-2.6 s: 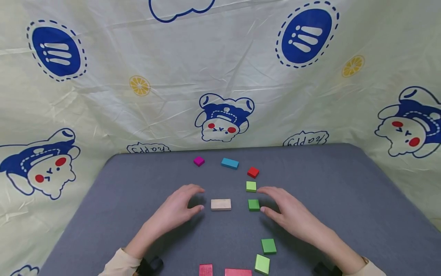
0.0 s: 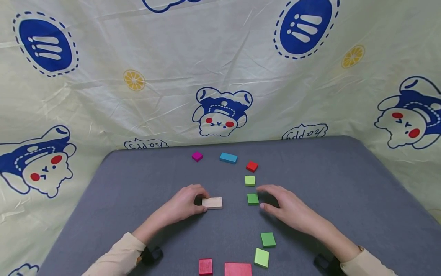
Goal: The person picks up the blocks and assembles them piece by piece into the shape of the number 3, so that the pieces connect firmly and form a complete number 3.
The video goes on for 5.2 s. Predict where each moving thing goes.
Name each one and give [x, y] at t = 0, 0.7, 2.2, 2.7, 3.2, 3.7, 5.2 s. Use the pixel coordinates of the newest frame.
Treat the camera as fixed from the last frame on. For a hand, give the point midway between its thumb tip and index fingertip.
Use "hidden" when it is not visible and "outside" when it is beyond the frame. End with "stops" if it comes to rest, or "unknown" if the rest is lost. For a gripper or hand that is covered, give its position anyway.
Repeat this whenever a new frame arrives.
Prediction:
green square block: [253, 199] [253, 199] [242, 197] [235, 198] [229, 200] stops
right hand: [266, 197] [262, 197] [251, 198] [243, 198] [238, 200] [236, 202] [241, 197]

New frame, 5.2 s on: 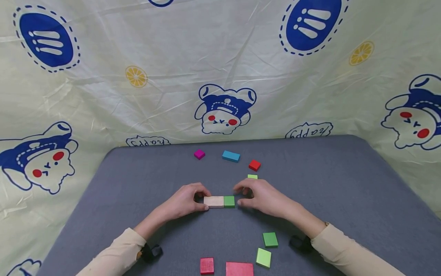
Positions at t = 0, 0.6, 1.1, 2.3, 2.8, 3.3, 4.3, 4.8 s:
light green square block: [252, 177] [252, 177] [252, 177] [250, 180] [243, 182] [235, 186] [231, 190] [230, 191]
right hand: [243, 196] [260, 186] [264, 181] [260, 181] [252, 183] [244, 186] [241, 190] [241, 190]

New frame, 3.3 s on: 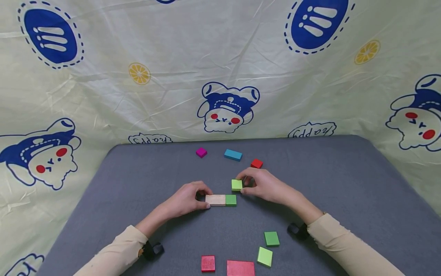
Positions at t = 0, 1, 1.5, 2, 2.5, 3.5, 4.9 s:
right hand: [246, 185] [243, 189] [243, 189] [242, 189] [241, 189] [258, 194] [280, 238]

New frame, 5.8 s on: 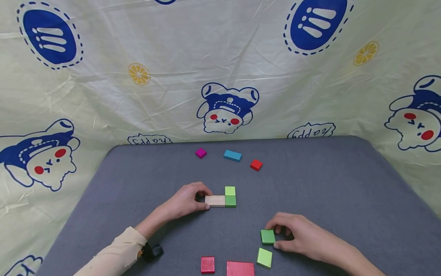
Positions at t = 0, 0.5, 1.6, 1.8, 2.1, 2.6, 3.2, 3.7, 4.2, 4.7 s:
green square block: [268, 237] [265, 234] [250, 219] [246, 218] [243, 215] [239, 215] [238, 213] [236, 213] stops
right hand: [276, 236] [275, 233] [259, 220] [256, 217] [252, 215] [248, 215] [248, 213] [245, 213] stops

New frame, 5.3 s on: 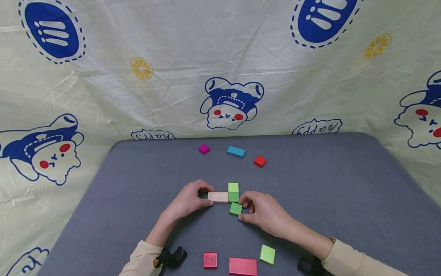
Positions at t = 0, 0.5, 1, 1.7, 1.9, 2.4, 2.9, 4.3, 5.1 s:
light green square block: [267, 255] [267, 255] [267, 255] [267, 255] [267, 255] [267, 255] [267, 255] [266, 254] [254, 239]

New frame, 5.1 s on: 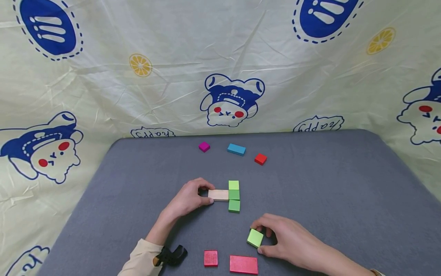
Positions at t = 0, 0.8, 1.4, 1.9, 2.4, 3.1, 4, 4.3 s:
light green square block: [255, 238] [239, 227] [238, 227] [236, 224] [236, 221] stops
right hand: [262, 240] [246, 228] [247, 229] [246, 226] [247, 222] [247, 221] [249, 221] [253, 224]

